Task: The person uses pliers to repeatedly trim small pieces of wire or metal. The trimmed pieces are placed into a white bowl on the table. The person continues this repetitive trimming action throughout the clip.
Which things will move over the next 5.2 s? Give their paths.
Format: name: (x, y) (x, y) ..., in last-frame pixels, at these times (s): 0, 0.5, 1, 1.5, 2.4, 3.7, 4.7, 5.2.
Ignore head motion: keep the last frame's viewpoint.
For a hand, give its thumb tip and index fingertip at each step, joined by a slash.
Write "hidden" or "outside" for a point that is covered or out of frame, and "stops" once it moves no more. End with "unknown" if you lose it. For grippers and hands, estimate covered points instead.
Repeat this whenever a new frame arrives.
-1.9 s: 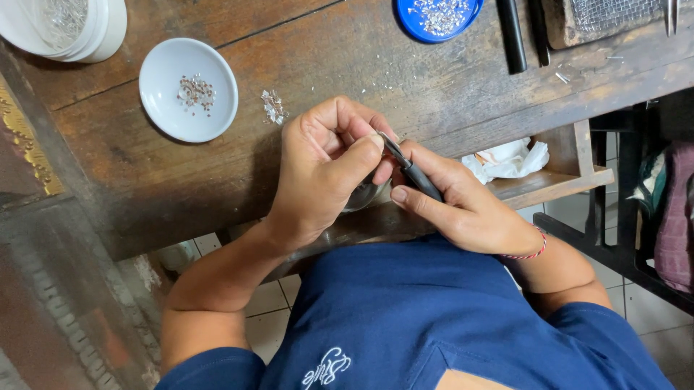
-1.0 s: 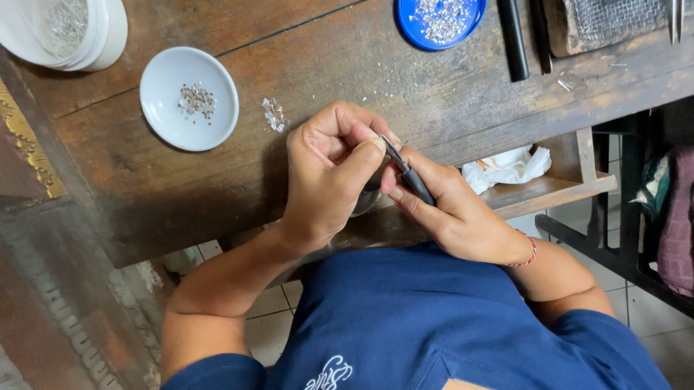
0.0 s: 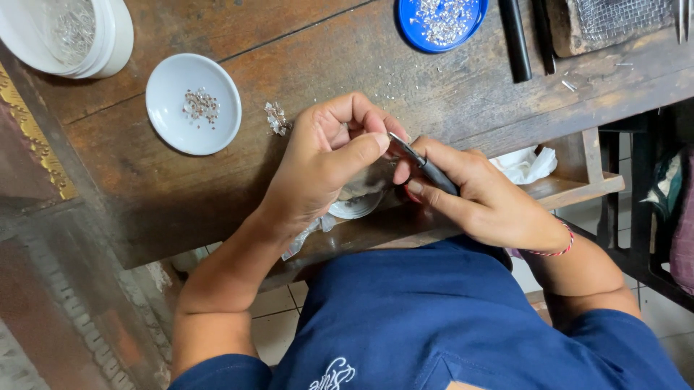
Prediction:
tiny silver metal piece: (388, 135) (391, 130) (390, 133) (390, 133) (390, 136) (375, 143) (373, 128) (375, 135)
left hand: (387, 138)/(376, 145) (390, 136)/(382, 143) (394, 141)/(376, 150) (391, 142)/(376, 151) (393, 142)/(375, 148) (372, 153)/(364, 156) (369, 129)/(365, 138) (374, 140)/(364, 157)
right hand: (410, 186)/(399, 184) (402, 182)/(397, 180) (406, 188)/(395, 183) (406, 188)/(396, 183) (408, 186)/(396, 184) (451, 169)/(413, 146) (400, 173)/(393, 158) (393, 189)/(375, 172)

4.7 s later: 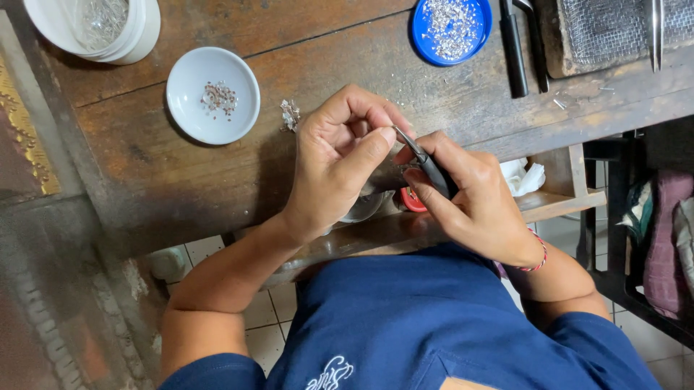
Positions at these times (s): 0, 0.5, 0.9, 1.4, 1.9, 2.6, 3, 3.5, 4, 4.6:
black-handled cutting pliers: (426, 163) (422, 171) (423, 169) (422, 170) (422, 172) (427, 169) (423, 169) (423, 169) (422, 169) (515, 125)
tiny silver metal piece: (394, 128) (392, 136) (395, 135) (394, 135) (393, 138) (393, 138) (391, 132) (391, 134) (391, 132) (381, 109)
left hand: (390, 129)/(386, 137) (390, 142)/(382, 155) (390, 143)/(386, 152) (391, 141)/(384, 152) (394, 143)/(384, 156) (392, 138)/(380, 146) (391, 136)/(376, 145) (390, 137)/(377, 149) (393, 138)/(380, 147) (376, 112)/(368, 107)
right hand: (410, 175)/(404, 161) (404, 189)/(386, 173) (406, 189)/(407, 184) (404, 189)/(407, 186) (410, 189)/(399, 184) (418, 187)/(399, 177) (406, 188)/(389, 182) (408, 187)/(390, 170) (406, 183)/(397, 181) (482, 133)/(482, 128)

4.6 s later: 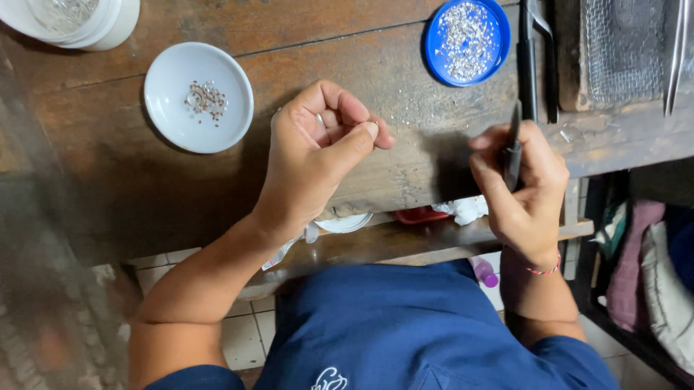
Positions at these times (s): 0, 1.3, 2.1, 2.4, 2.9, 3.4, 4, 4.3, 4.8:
black-handled cutting pliers: (513, 152) (541, 158) (483, 171) (450, 170) (443, 169) (442, 172) (452, 164) (461, 155) (453, 166)
tiny silver metal piece: (376, 126) (398, 129) (403, 134) (414, 153) (407, 155) (408, 154) (407, 148) stops
left hand: (370, 128)/(362, 123) (396, 133)/(393, 119) (399, 137)/(370, 109) (410, 153)/(368, 124) (410, 157)/(367, 128) (407, 156)/(362, 127) (405, 153)/(380, 130) stops
right hand: (478, 156)/(479, 151) (498, 163)/(502, 155) (460, 167)/(456, 150) (444, 166)/(430, 134) (445, 176)/(425, 134) (444, 185)/(420, 142) (454, 174)/(433, 135) (462, 169)/(444, 128) (453, 174)/(431, 134)

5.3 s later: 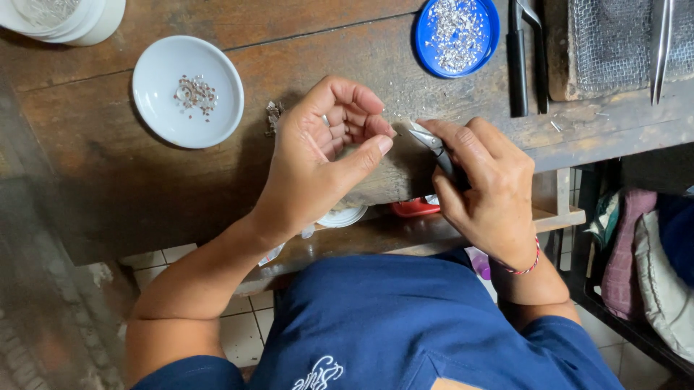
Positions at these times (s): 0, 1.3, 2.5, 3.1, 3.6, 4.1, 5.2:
black-handled cutting pliers: (444, 156) (450, 171) (489, 133) (518, 148) (499, 163) (483, 172) (470, 159)
tiny silver metal piece: (394, 135) hidden (373, 135) (381, 149) (383, 144) stops
left hand: (389, 140)/(376, 115) (379, 140)/(380, 156) (369, 136)/(361, 116) (381, 154)/(362, 129) (379, 144)/(368, 130) (380, 147)/(379, 128) (381, 148)/(377, 135)
right hand: (443, 167)/(422, 125) (452, 167)/(442, 135) (476, 124)/(482, 96) (480, 145)/(483, 136) (468, 151)/(462, 143) (458, 158)/(453, 150) (456, 148)/(453, 130)

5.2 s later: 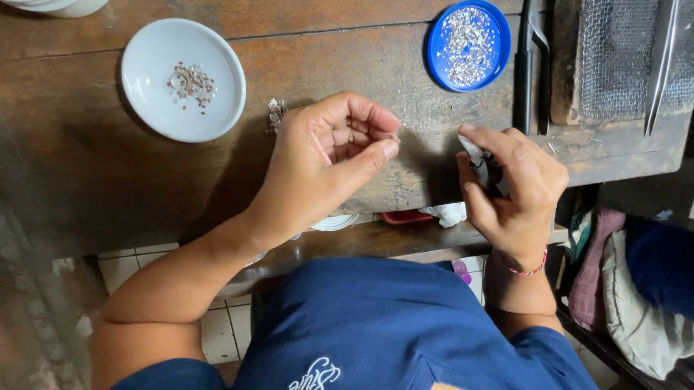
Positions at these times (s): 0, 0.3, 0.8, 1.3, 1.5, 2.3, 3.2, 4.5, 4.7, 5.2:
black-handled cutting pliers: (481, 166) (450, 172) (444, 170) (437, 169) (435, 169) (435, 171) (433, 173) (456, 191) (458, 194) (444, 189)
left hand: (396, 147)/(394, 133) (395, 143)/(398, 122) (398, 142)/(398, 140) (399, 152)/(370, 127) (397, 152)/(368, 130) (397, 152)/(365, 131) (399, 156)/(364, 130) (392, 147)/(395, 143) (385, 145)/(386, 142) (392, 138)/(375, 112)
right hand: (467, 153)/(468, 135) (446, 170)/(435, 134) (444, 170)/(430, 134) (437, 171)/(421, 132) (438, 174)/(419, 132) (442, 176)/(415, 132) (439, 178)/(414, 136) (454, 174)/(445, 159) (462, 177)/(447, 160) (465, 175)/(434, 158)

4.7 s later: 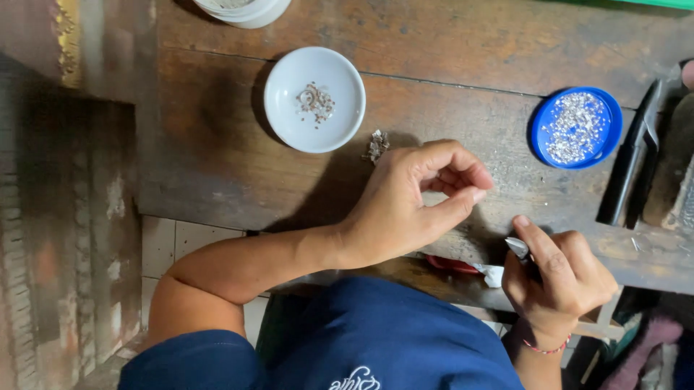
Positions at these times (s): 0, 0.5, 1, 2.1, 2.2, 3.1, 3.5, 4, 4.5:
black-handled cutting pliers: (525, 255) (514, 246) (512, 245) (507, 227) (506, 227) (546, 228) (552, 239) (541, 248) (546, 236)
left hand: (480, 191)/(484, 189) (487, 186)/(479, 159) (488, 188)/(480, 169) (487, 204)/(486, 176) (486, 205)/(484, 176) (486, 192)/(483, 166) (450, 143)/(453, 145) (478, 119)/(456, 162) (475, 172)/(469, 183)
right hand: (532, 239)/(524, 218) (539, 238)/(513, 214) (536, 234)/(514, 214) (510, 225)/(508, 190) (510, 227)/(506, 190) (545, 238)/(546, 189) (560, 236)/(559, 201) (562, 236)/(548, 211) (558, 232)/(552, 198)

